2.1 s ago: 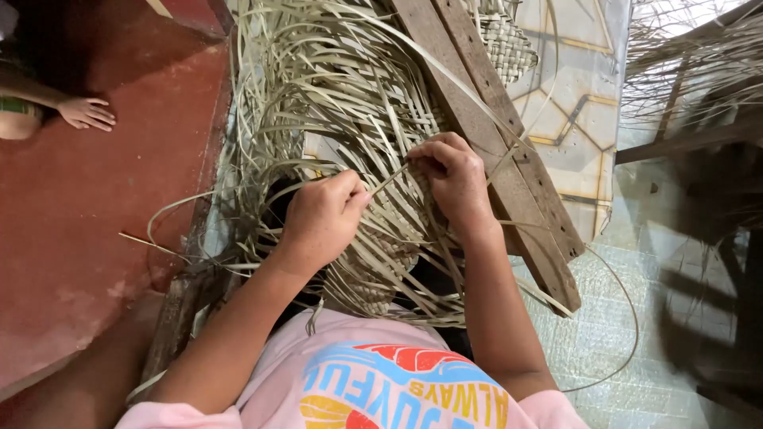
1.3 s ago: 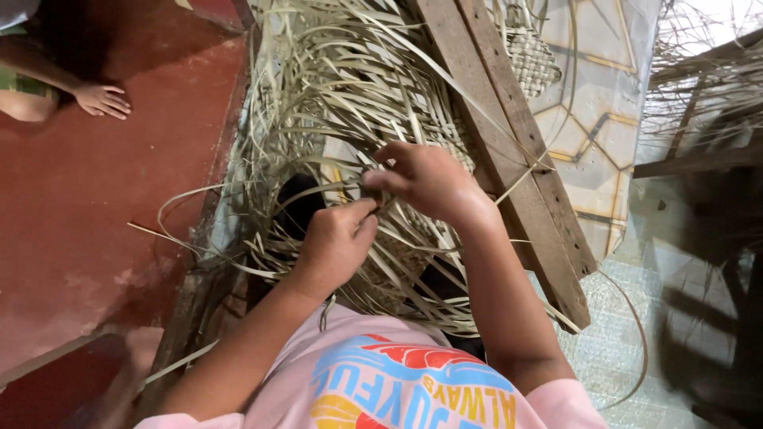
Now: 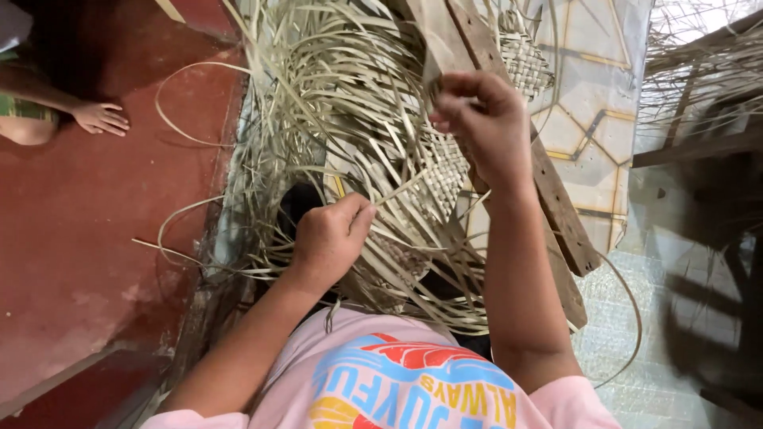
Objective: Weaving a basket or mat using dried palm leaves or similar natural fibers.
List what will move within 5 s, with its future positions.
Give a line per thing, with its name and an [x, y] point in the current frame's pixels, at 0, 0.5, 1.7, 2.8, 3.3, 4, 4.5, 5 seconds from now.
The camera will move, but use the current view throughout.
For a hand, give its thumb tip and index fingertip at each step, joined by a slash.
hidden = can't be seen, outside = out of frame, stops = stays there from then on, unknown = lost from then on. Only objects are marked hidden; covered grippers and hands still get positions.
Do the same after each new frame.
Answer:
partly woven palm leaf mat: [399, 191] [385, 207] [404, 221] [415, 218] [427, 255] [426, 239] [414, 254] [408, 252]
long wooden plank: [503, 167] [503, 167] [501, 171] [515, 221] stops
wooden plank with nail holes: [525, 133] [525, 133] [528, 162] [544, 200] stops
left hand: [372, 211]/[369, 216] [370, 207]/[361, 219] [389, 211]/[364, 231] [402, 195]/[396, 201] [403, 220]/[396, 227] [394, 224]/[389, 228] [390, 256]/[360, 275] [388, 262]/[373, 278]
right hand: [440, 104]/[447, 85] [421, 207]/[418, 188] [478, 176]/[516, 114] [403, 339]/[395, 328] [513, 424]/[469, 389] [465, 362]/[469, 334] [548, 402]/[551, 400] [440, 246]/[438, 239]

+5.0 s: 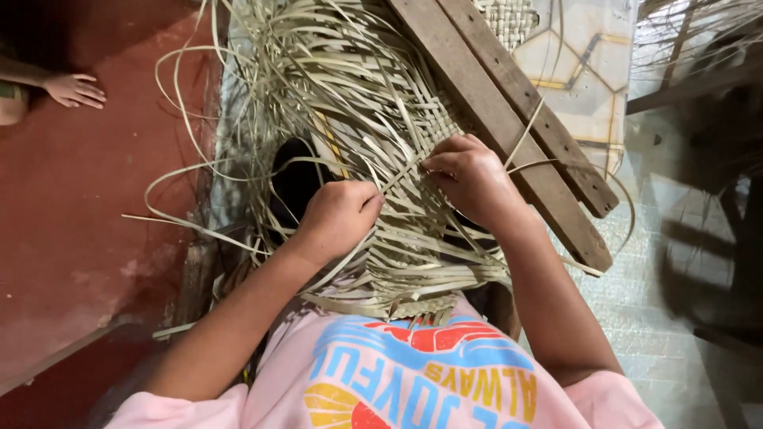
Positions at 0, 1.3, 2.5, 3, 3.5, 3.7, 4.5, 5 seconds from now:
partly woven palm leaf mat: [399, 185] [406, 192] [422, 186] [421, 201] [414, 199] stops
long wooden plank: [495, 129] [495, 129] [508, 112] [499, 142] stops
wooden plank with nail holes: [525, 101] [525, 101] [527, 93] [518, 124] stops
left hand: [379, 196]/[366, 214] [384, 213]/[383, 222] [366, 293]/[415, 282] [366, 299]/[409, 309] [379, 213]/[371, 215] [383, 217]/[374, 220] [377, 240]/[375, 242] [379, 244]/[375, 254]
right hand: [431, 178]/[429, 169] [442, 176]/[443, 168] [464, 111]/[507, 38] [460, 148]/[475, 77] [465, 133]/[470, 103] [435, 173]/[435, 168] [423, 201]/[407, 189] [422, 219]/[424, 201]

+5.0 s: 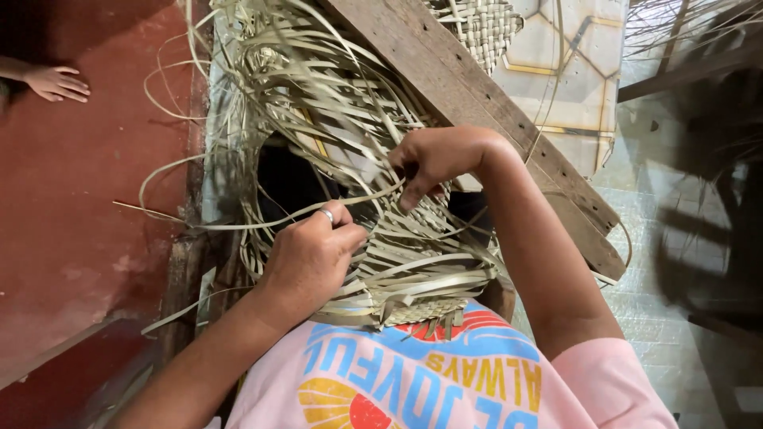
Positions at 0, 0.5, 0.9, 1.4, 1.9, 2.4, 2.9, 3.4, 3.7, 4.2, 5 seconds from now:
partly woven palm leaf mat: [393, 197] [388, 197] [390, 200] [391, 200] [390, 202] [393, 200] [393, 206] [383, 211] [380, 213] [381, 212] [388, 207]
left hand: [361, 239]/[357, 249] [357, 232]/[356, 235] [350, 232]/[347, 239] [351, 238]/[343, 237] [337, 246]/[342, 236] [354, 252]/[347, 249] [341, 253]/[338, 243] [338, 257]/[330, 257] [347, 256]/[346, 247] [352, 253]/[350, 238] [371, 242]/[364, 248]
right hand: [404, 212]/[406, 194] [400, 204]/[422, 197] [403, 198]/[411, 195] [403, 207]/[413, 199] [405, 211]/[427, 204] [403, 217]/[426, 206] [404, 215]/[419, 207] [400, 213]/[424, 206] [400, 218]/[419, 211] [402, 216]/[415, 210] [393, 218]/[406, 212]

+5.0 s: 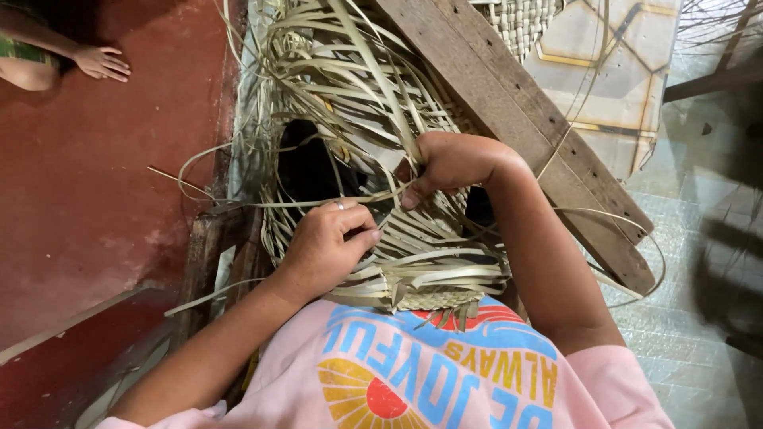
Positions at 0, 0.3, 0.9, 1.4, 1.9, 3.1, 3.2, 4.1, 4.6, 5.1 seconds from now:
partly woven palm leaf mat: [399, 197] [405, 195] [402, 183] [408, 181] [429, 181] [423, 179] [420, 179] [409, 186] stops
left hand: [379, 231]/[371, 237] [369, 238]/[362, 241] [384, 226]/[384, 226] [376, 230]/[379, 230] [400, 190]/[390, 169] [399, 212]/[392, 214] [399, 211]/[394, 214] [389, 212]/[378, 221] [394, 213]/[388, 224] [391, 214]/[396, 216]
right hand: [404, 209]/[418, 203] [405, 205]/[420, 197] [401, 227]/[365, 172] [393, 218]/[392, 206] [389, 146]/[395, 130] [440, 145]/[443, 106] [450, 157]/[454, 143] [416, 196]/[426, 204] [430, 171]/[430, 184] [430, 182]/[435, 176]

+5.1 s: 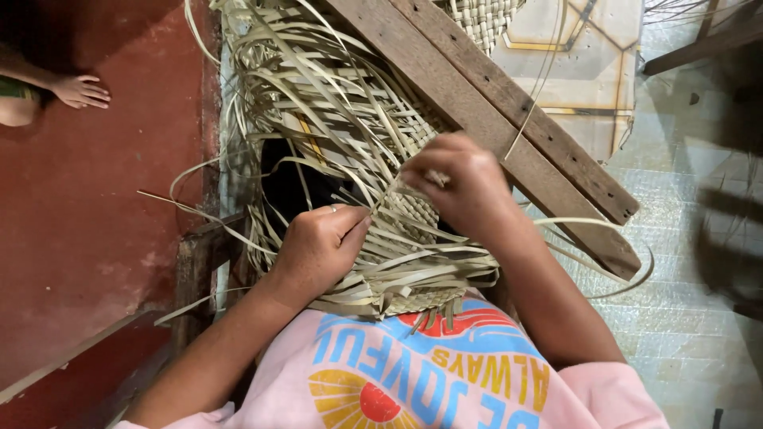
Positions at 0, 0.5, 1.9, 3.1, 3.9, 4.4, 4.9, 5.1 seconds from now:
left hand: [366, 220]/[372, 221] [362, 219]/[365, 227] [376, 220]/[368, 213] [369, 206]/[363, 203] [368, 205]/[366, 204] [378, 205]/[371, 211] [376, 198]/[381, 197] [377, 203]/[376, 207]
right hand: [401, 184]/[406, 178] [357, 197]/[362, 193] [398, 251]/[419, 240] [371, 192]/[370, 184] [367, 188]/[376, 182] [399, 239]/[401, 230] [396, 217]/[398, 212] [383, 193]/[387, 193]

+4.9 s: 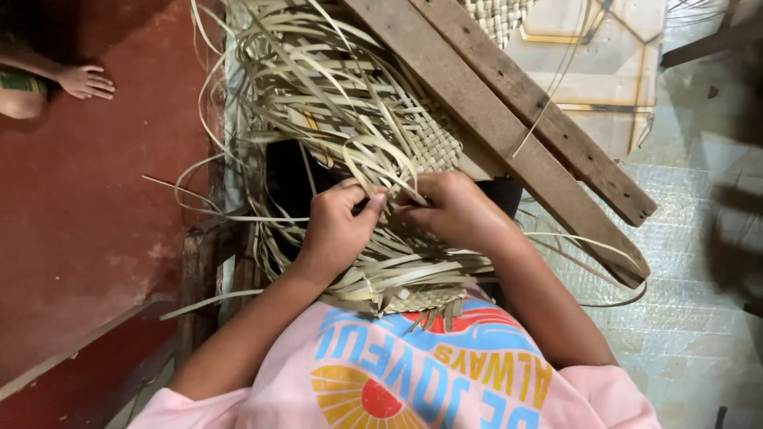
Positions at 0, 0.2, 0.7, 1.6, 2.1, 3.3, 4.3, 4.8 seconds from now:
partly woven palm leaf mat: [393, 185] [393, 182] [390, 184] [402, 185] [401, 185] [413, 186] [420, 182] [420, 187]
left hand: [383, 197]/[389, 196] [384, 203]/[384, 206] [382, 199]/[379, 208] [391, 188]/[396, 184] [395, 191]/[391, 195] [408, 179]/[409, 179] [409, 172]/[394, 185] [415, 161]/[395, 168]
right hand: [404, 217]/[406, 212] [391, 193]/[395, 193] [390, 180]/[390, 176] [432, 200]/[452, 186] [386, 177]/[388, 162] [439, 191]/[448, 174] [410, 149]/[419, 99] [443, 195]/[443, 159]

